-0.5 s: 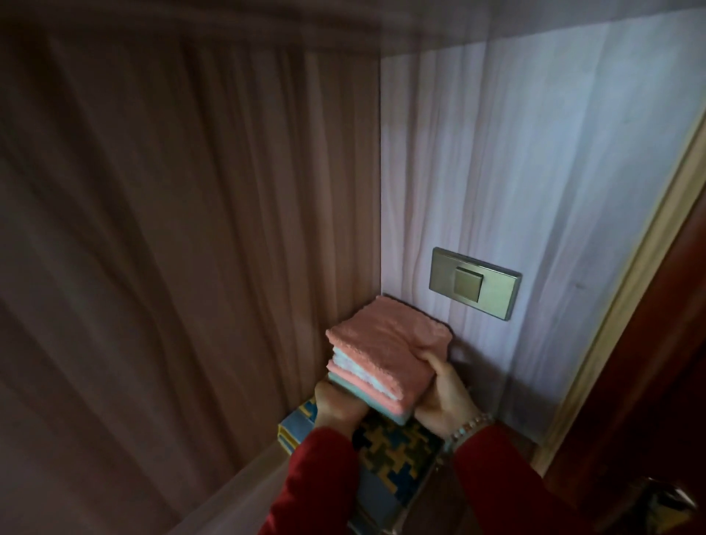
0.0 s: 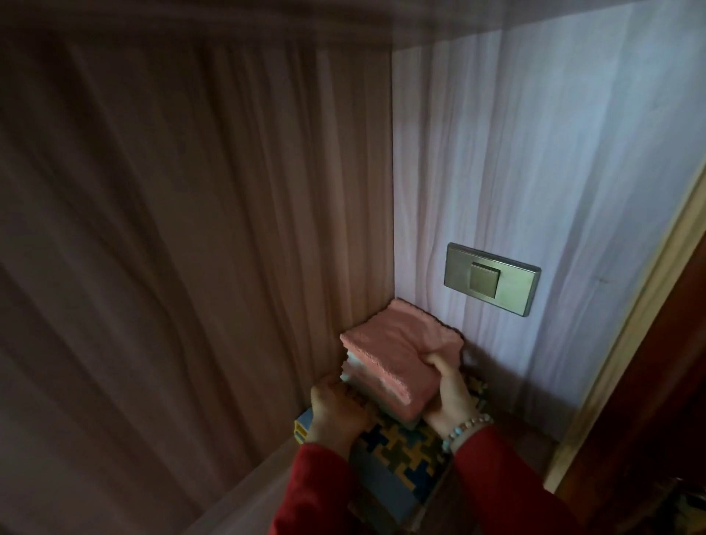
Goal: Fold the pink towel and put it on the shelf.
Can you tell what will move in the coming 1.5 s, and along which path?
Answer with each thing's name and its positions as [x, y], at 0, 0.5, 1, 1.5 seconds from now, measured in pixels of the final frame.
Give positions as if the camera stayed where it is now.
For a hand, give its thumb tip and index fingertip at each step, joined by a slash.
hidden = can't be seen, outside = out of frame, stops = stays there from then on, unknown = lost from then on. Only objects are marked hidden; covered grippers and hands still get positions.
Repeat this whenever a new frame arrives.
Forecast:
left hand: [359, 362]/[359, 378] [369, 343]/[359, 363] [376, 348]/[361, 330] [364, 347]/[357, 337]
right hand: [418, 353]/[410, 349] [459, 332]/[447, 340] [439, 338]/[435, 330] [438, 344]/[440, 333]

